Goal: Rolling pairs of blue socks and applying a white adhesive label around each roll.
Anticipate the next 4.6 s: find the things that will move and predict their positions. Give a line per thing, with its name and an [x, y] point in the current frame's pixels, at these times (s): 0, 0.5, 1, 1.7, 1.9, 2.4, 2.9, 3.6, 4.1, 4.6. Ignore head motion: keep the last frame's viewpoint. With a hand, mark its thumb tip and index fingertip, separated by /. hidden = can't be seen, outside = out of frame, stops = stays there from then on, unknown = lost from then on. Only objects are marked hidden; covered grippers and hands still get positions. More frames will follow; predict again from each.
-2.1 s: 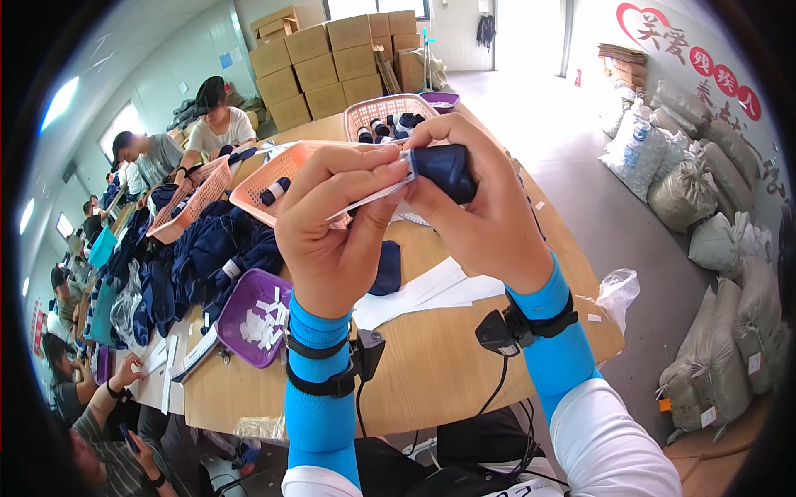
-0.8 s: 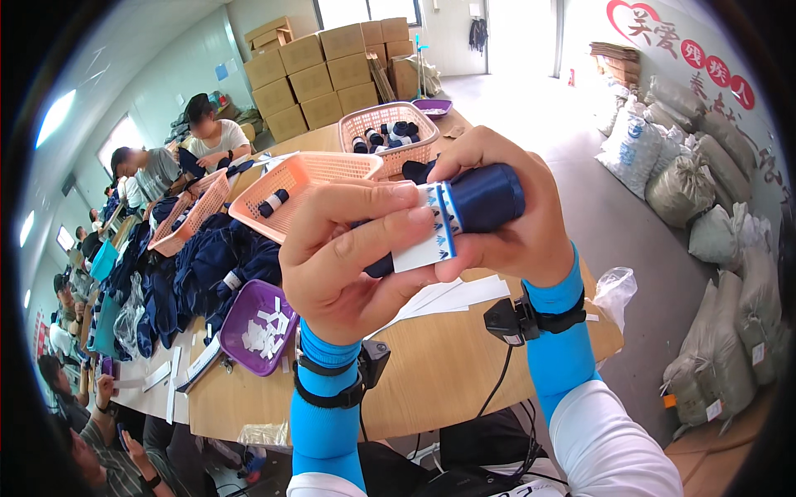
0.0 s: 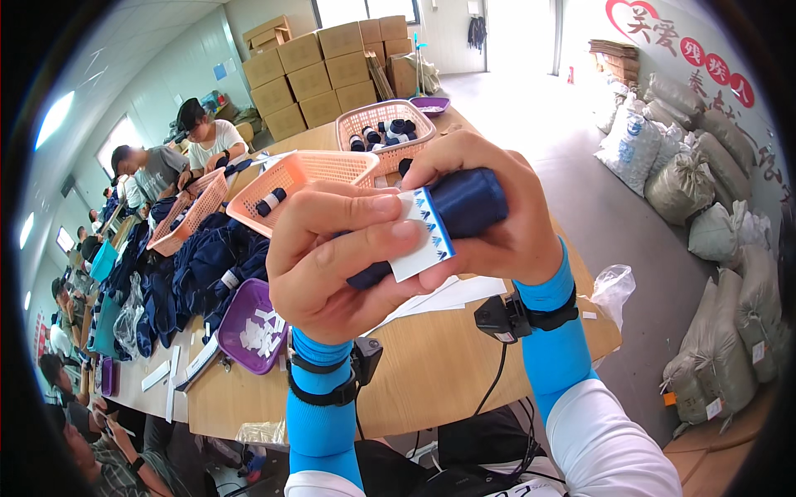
rolled navy sock pair: [429, 225] [437, 228] [436, 224] [448, 212] [451, 212] [447, 218] [435, 216] [453, 207] [548, 148] [580, 138]
white label with blue patterned edge: [422, 236] [428, 239] [428, 231] [437, 218] [439, 218] [433, 225] [423, 219] [437, 215] hidden hidden
left hand: [443, 278]/[417, 226] [451, 281]/[417, 237] [414, 252]/[403, 223] [394, 236]/[399, 221] [402, 238]/[404, 219] [393, 237]/[399, 221] [373, 224]/[390, 194] [401, 221]/[400, 200] [428, 221]/[414, 210] [451, 229]/[438, 207]
right hand: [414, 297]/[411, 185] [412, 291]/[422, 189] [405, 295]/[410, 189] [411, 284]/[410, 191] [412, 288]/[410, 195] [412, 270]/[408, 202] [403, 269]/[403, 195] [416, 256]/[414, 193] [446, 227]/[453, 156] [473, 206]/[483, 145]

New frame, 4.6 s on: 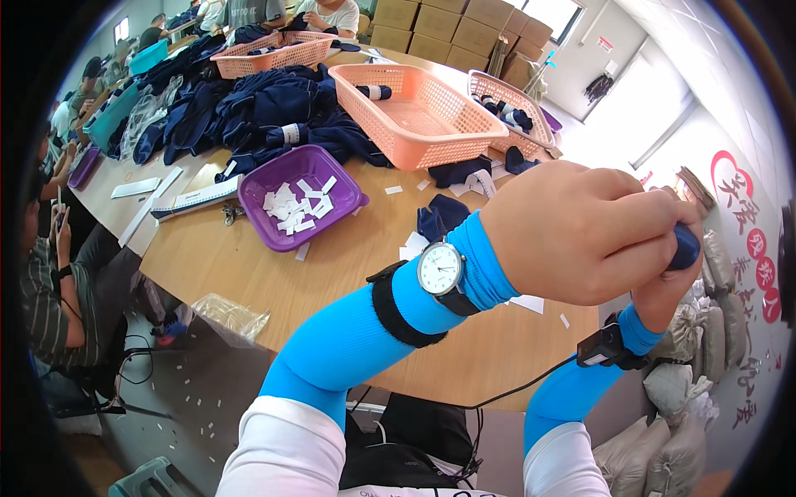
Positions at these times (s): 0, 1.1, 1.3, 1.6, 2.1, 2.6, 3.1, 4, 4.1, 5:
rolled navy sock pair: [682, 246] [560, 164] [434, 155] [404, 194] [376, 97] stops
white label with blue patterned edge: hidden [559, 161] [431, 154] [396, 181] [379, 97] stops
left hand: [631, 248]/[651, 232] [280, 175]/[305, 153] [464, 229]/[483, 123] [458, 226]/[455, 168] [433, 258]/[445, 229] [448, 399]/[473, 379] [333, 437]/[324, 422] [201, 134]/[196, 115] [239, 130]/[231, 104] [274, 122]/[287, 76]
right hand: [625, 239]/[656, 207] [603, 176]/[605, 168] [504, 171]/[499, 167] [495, 221]/[491, 205] [700, 234]/[684, 205] [740, 327]/[739, 304] unknown

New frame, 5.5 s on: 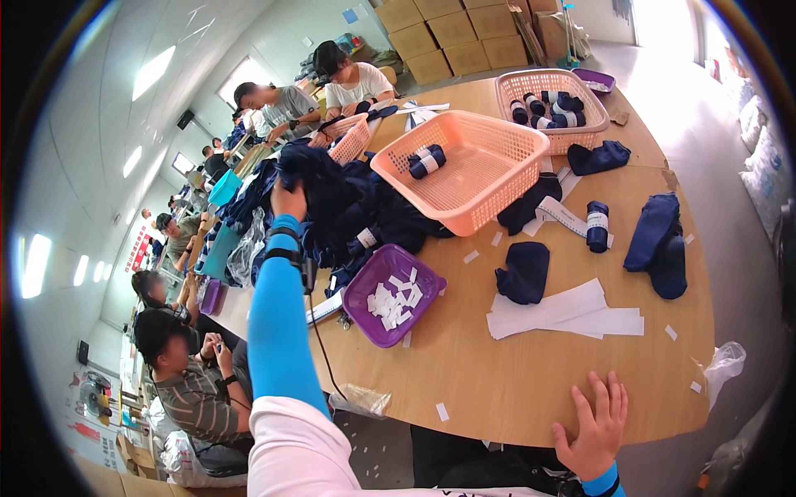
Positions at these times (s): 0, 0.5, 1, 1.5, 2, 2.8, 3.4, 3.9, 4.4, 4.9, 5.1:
navy sock with pale cuff stripe: [311, 180] [527, 344] [538, 380] [500, 383] [411, 389] [413, 402] [423, 392] [430, 399] [436, 402] stops
left hand: [310, 176]/[302, 170] [502, 363]/[504, 321] [513, 399]/[510, 388] [486, 391]/[477, 372] [403, 397]/[393, 390] [398, 414]/[389, 412] [409, 407]/[400, 405] [417, 413]/[409, 412] [425, 416]/[416, 415] stops
right hand: [565, 429]/[580, 396] [566, 425]/[579, 391] [562, 382]/[561, 346] [552, 369]/[557, 351] [573, 391]/[581, 340] unknown

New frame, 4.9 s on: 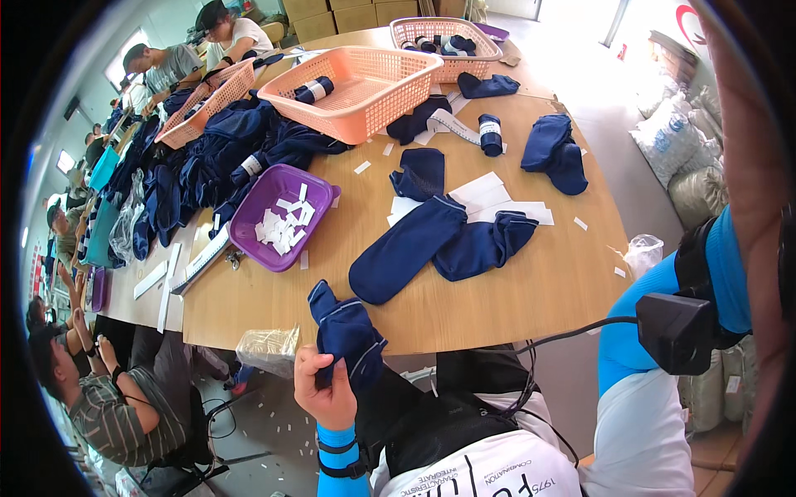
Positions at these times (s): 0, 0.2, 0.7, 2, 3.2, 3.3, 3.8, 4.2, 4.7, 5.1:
navy sock with grip dots: hidden hidden hidden [357, 274] [338, 259] stops
navy sock with pale cuff stripe: [348, 333] [349, 333] [352, 339] [416, 321] [415, 317] [410, 318] [445, 308] [444, 309] [454, 305] [405, 266]
left hand: [342, 360]/[333, 360] [341, 363]/[332, 363] [343, 364]/[334, 365] [418, 340]/[410, 308] [369, 320]/[374, 310] [366, 315]/[371, 305] [394, 336]/[406, 314] [406, 346]/[410, 318] [391, 298]/[398, 287] [370, 258]/[369, 243]
right hand: [651, 324]/[632, 204] [644, 332]/[626, 218] [591, 322]/[550, 215] [442, 326]/[425, 299] [464, 335]/[462, 313] [450, 339]/[443, 318] [500, 298]/[492, 279] [494, 331]/[482, 302] [505, 299]/[510, 278] [491, 322]/[489, 308]

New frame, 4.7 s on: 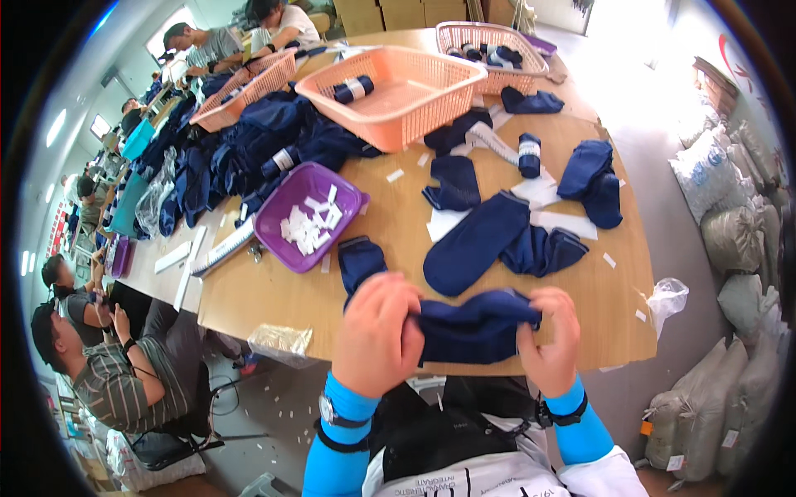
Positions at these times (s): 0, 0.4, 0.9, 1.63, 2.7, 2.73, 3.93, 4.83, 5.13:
navy sock with pale cuff stripe: hidden [469, 332] [550, 297] stops
navy sock with pale cuff stripe: hidden hidden hidden [456, 392] [436, 319] [435, 321] [429, 304] [429, 304] hidden
navy sock with pale cuff stripe: [470, 328] [425, 287] [448, 386] [445, 329] [362, 384] [361, 390] [379, 413] [429, 377] [437, 313]
left hand: [408, 313]/[416, 304] [391, 275]/[392, 259] [398, 396]/[405, 312] [405, 299]/[409, 296] [344, 390]/[333, 386] [343, 397]/[336, 396] [371, 400]/[371, 399] [388, 359]/[361, 343] [399, 299]/[403, 291]
right hand: [522, 328]/[531, 308] [505, 347]/[506, 334] [525, 352]/[530, 317] [467, 372]/[465, 360] [467, 364]/[473, 334] [466, 366]/[471, 337] [492, 344]/[525, 276] [476, 402]/[470, 375] [485, 348]/[480, 317]

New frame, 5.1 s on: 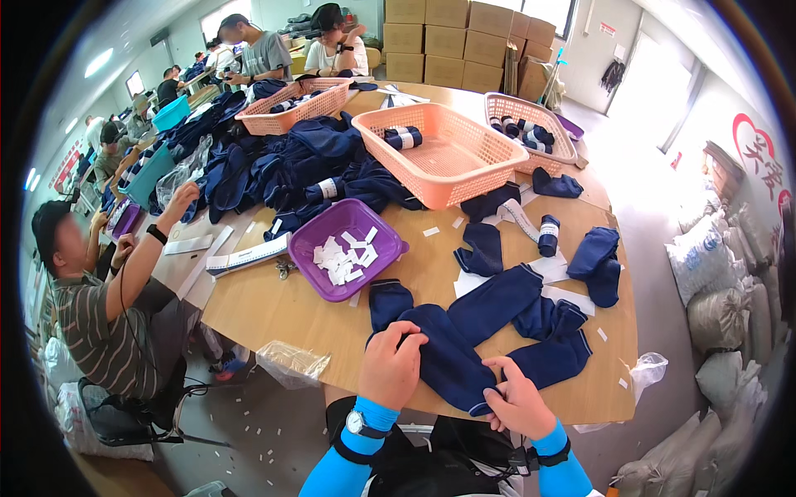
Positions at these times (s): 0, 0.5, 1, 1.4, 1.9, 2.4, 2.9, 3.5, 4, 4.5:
left hand: [416, 343]/[423, 337] [424, 343]/[432, 335] [425, 339]/[432, 326] [440, 358]/[444, 328] [437, 358]/[432, 311] [435, 356]/[431, 310] [421, 359]/[419, 313] [419, 355]/[424, 308] [416, 352]/[420, 307] [423, 346]/[419, 304]
right hand: [485, 397]/[482, 369] [493, 403]/[479, 388] [496, 404]/[487, 380] [519, 436]/[511, 406] [480, 442]/[469, 418] [450, 445]/[441, 411] [464, 468]/[459, 435] [572, 380]/[567, 375] [603, 384]/[601, 379] [595, 394]/[595, 389]

